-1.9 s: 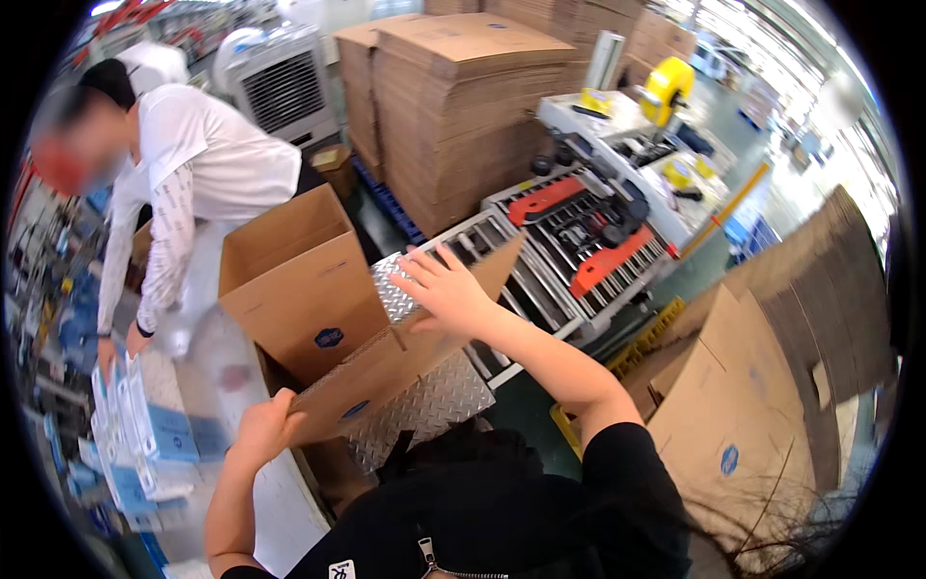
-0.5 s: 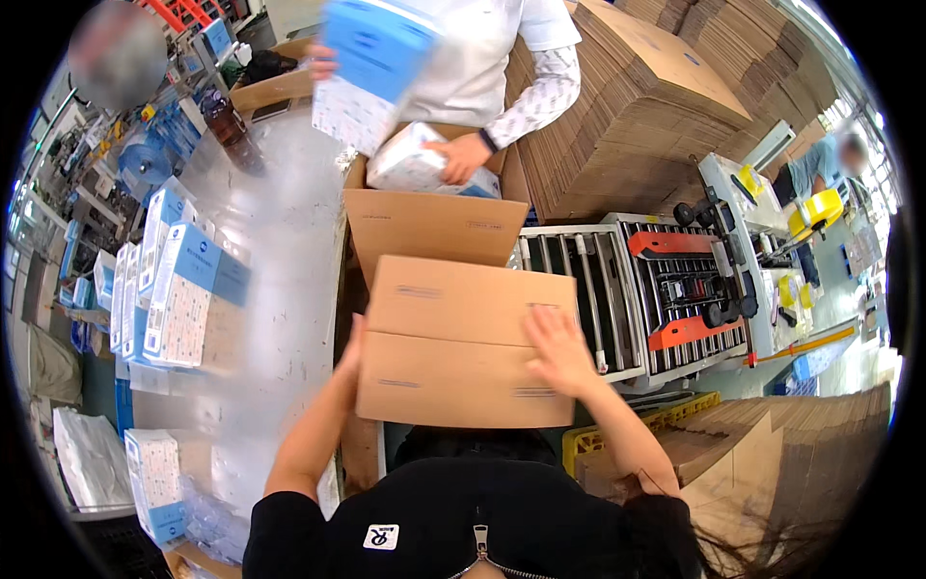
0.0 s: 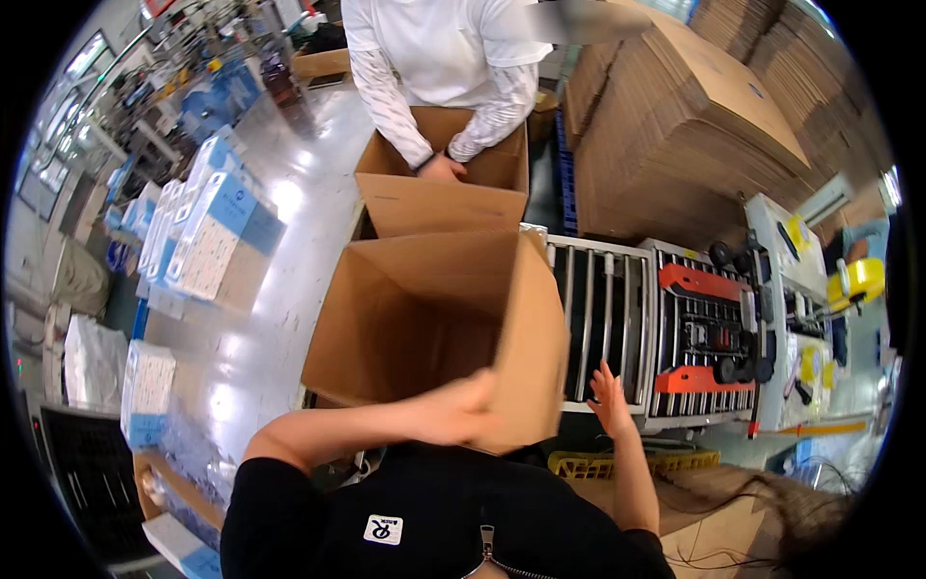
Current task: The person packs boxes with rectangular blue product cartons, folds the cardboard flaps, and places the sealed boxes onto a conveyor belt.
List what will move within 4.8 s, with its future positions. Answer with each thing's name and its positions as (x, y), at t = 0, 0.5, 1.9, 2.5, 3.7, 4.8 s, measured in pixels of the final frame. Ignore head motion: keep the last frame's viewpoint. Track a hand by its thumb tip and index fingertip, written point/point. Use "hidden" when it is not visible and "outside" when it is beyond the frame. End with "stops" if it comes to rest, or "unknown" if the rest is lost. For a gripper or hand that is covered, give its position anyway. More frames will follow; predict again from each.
brown cardboard box: (434, 336) (489, 353) (410, 315) stops
blue and white product carton: hidden hidden (257, 292) (487, 207) (461, 342) hidden
blue and white product carton: hidden hidden (248, 274) (248, 271) (404, 369) (404, 369)
blue and white product carton: hidden hidden (158, 210) (158, 210) (158, 210) (185, 257)
blue and white product carton: hidden hidden hidden hidden (155, 197) (194, 247)
left hand: (499, 423)/(517, 379) (406, 367)/(395, 353) (214, 265)/(220, 259) (263, 277)/(256, 230) (297, 294)/(297, 276) (212, 307)/(202, 265)
right hand: (620, 375)/(606, 361) (575, 377)/(578, 357) (261, 305)/(229, 288) (485, 299)/(504, 244) (453, 361)/(448, 332) (245, 352)/(225, 320)

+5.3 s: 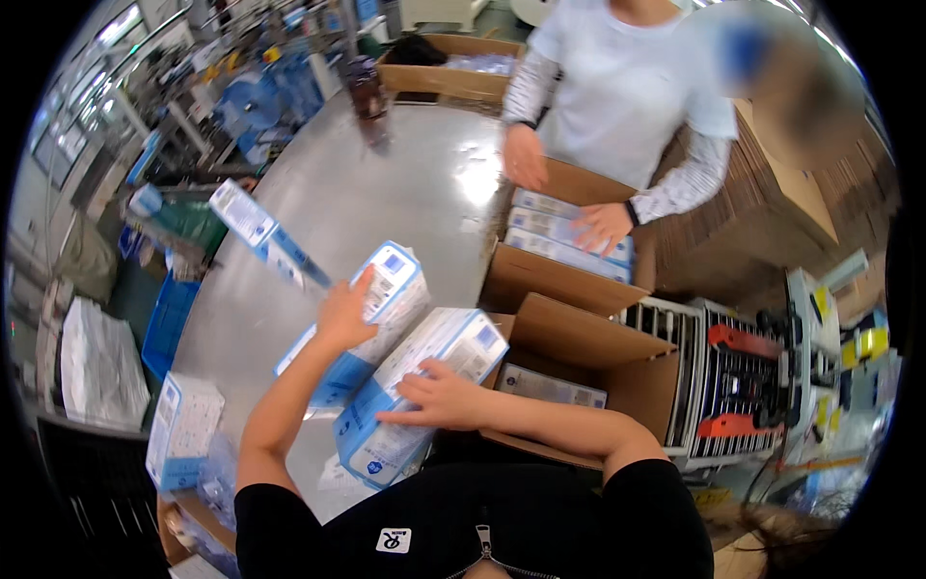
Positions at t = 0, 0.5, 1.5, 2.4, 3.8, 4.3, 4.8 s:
blue and white product carton: (420, 394) (709, 400) (554, 374) (565, 373) stops
blue and white product carton: (354, 326) (590, 347) (542, 441) stops
blue and white product carton: (258, 232) (258, 232) (258, 232) (258, 232) (258, 232) (313, 214) (412, 348)
small clear plastic bag: hidden hidden hidden (256, 436) (549, 382) hidden hidden
left hand: (373, 326)/(366, 271) (493, 393)/(521, 328) (426, 451)/(426, 436) (258, 440)/(267, 442) (461, 406)/(474, 428) (320, 293)/(300, 263) (314, 285)/(307, 237)
right hand: (423, 407)/(384, 408) (716, 418)/(708, 397) (560, 414)/(560, 374) (487, 401)/(476, 379) (534, 385)/(535, 384) (482, 376)/(485, 375) (463, 371)/(424, 325)

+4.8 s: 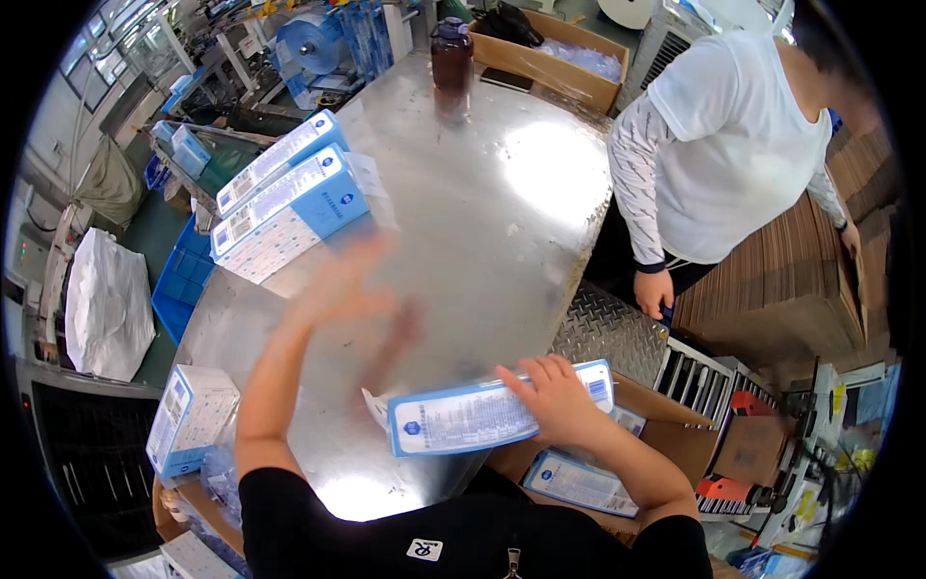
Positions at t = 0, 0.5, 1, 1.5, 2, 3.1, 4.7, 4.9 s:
brown cardboard box: (615, 449) (615, 449) (615, 449) (615, 449) (623, 446) (644, 463) (778, 479) (778, 479)
blue and white product carton: (499, 408) (488, 406) (505, 466) (730, 483) (642, 414) hidden hidden hidden
blue and white product carton: (289, 214) (323, 274) (469, 348) (624, 439) (599, 437) hidden hidden hidden
left hand: (378, 294)/(376, 235) (326, 288)/(345, 256) (441, 372)/(473, 323) (579, 453)/(621, 437) (544, 435)/(559, 418) (599, 446)/(608, 430) (636, 484)/(627, 481) (614, 525)/(602, 523)
right hand: (532, 419)/(506, 370) (519, 419)/(487, 381) (541, 480)/(534, 450) (723, 513)/(718, 486) (666, 465)/(676, 442) (664, 467)/(689, 459) outside outside

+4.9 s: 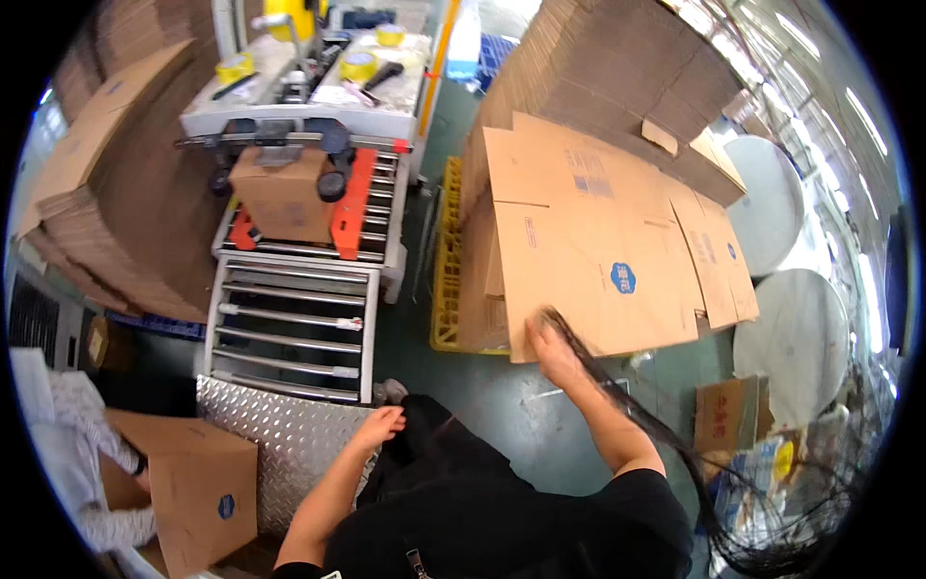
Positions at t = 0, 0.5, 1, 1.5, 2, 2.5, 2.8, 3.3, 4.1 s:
brown cardboard box: (593, 239) (322, 390) (293, 561) outside outside (302, 444) (276, 565) (294, 447) (264, 527)
left hand: (396, 408)/(401, 411) (268, 542)/(253, 522) outside outside outside (325, 534)/(320, 528) (367, 501)/(309, 488) (354, 504)/(352, 510) unknown
right hand: (538, 360)/(525, 327) (401, 470)/(377, 448) (329, 510)/(288, 524) outside/(352, 565) (219, 524)/(190, 489) (314, 302)/(310, 315) (303, 369)/(294, 363) (306, 366)/(288, 364) (255, 477)/(214, 470)

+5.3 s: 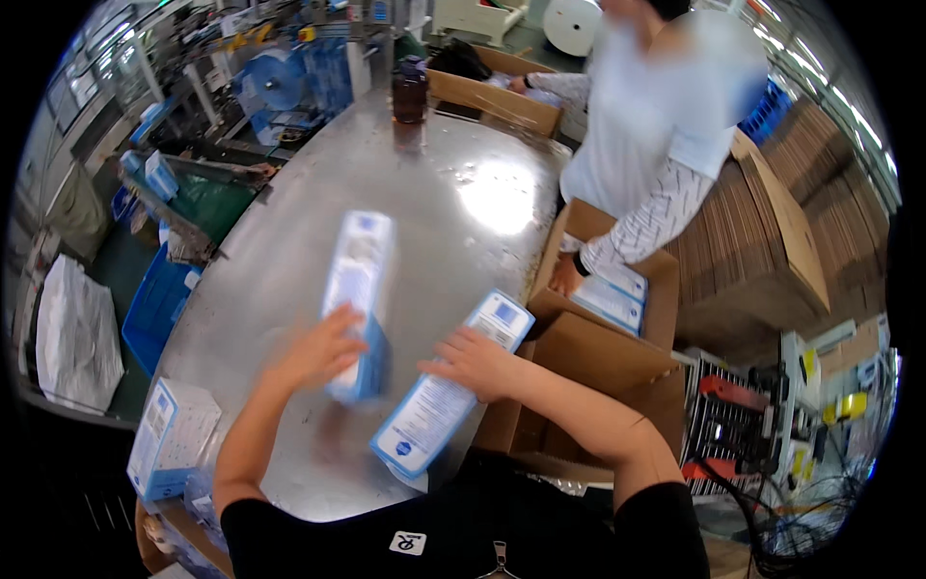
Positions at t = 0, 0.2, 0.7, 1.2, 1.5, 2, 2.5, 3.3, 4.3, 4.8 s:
blue and white product carton: (451, 384) (458, 391) (712, 416) (608, 411) (543, 426) (545, 436) (548, 447) stops
blue and white product carton: (357, 304) (417, 347) (626, 347) (512, 474) (528, 467) (528, 467) (528, 467) (528, 467) hidden hidden
blue and white product carton: (159, 177) (159, 177) (159, 177) (159, 177) (159, 177) (273, 229) (396, 380) (541, 475) (578, 413) (544, 419)
blue and white product carton: hidden hidden hidden hidden hidden (186, 185) (232, 221) (412, 330) (537, 490) (537, 490)
left hand: (352, 348)/(356, 333) (381, 346)/(380, 302) (523, 372)/(565, 332) (472, 467)/(480, 457) (491, 435)/(502, 413) (300, 241)/(262, 215) (304, 214)/(283, 190) (407, 346)/(421, 290) (541, 458)/(529, 443) (331, 502)/(323, 487)
right hand: (474, 385)/(431, 364) (471, 393)/(437, 372) (718, 454)/(705, 429) (628, 456)/(642, 412) (542, 440)/(525, 407) (494, 451)/(480, 427) (463, 395)/(426, 359) (483, 441)/(451, 412) (583, 438)/(566, 414) (544, 451)/(542, 419)

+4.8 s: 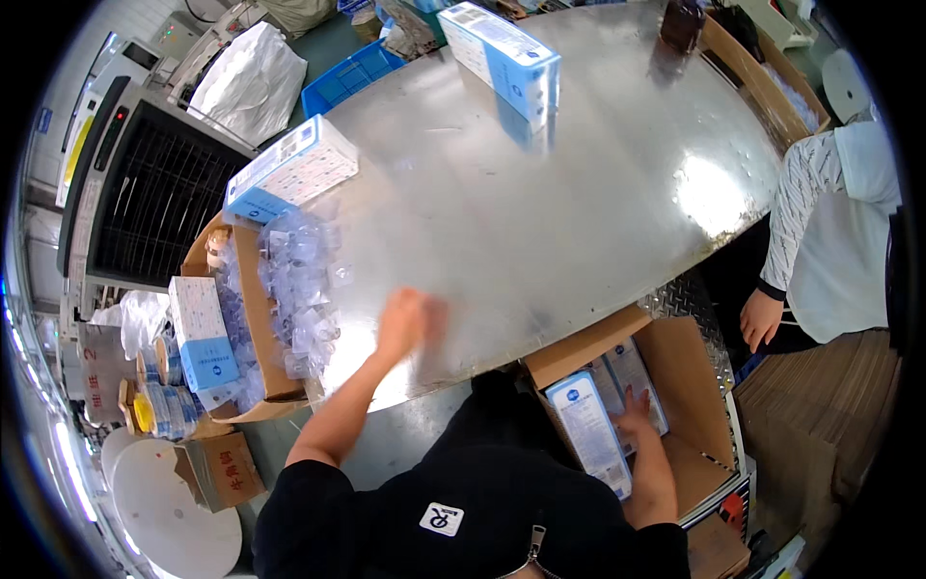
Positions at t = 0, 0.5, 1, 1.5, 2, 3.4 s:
blue and white product carton: (499, 58) (499, 58) (499, 58) (499, 58) (499, 58) (522, 301)
blue and white product carton: hidden hidden (478, 13) (478, 13) (478, 13) (461, 183)
small clear plastic bag: hidden (326, 211) (470, 254) (583, 367) hidden hidden
left hand: (418, 314)/(422, 296) (338, 214)/(337, 206) (454, 256)/(459, 263) (582, 342)/(587, 366) (492, 340)/(503, 340) (465, 199)/(491, 136)
right hand: (611, 414)/(631, 386) (629, 417)/(639, 399) (589, 352)/(596, 330) (588, 400)/(600, 379) (600, 326)/(596, 332) (531, 329)/(510, 276)

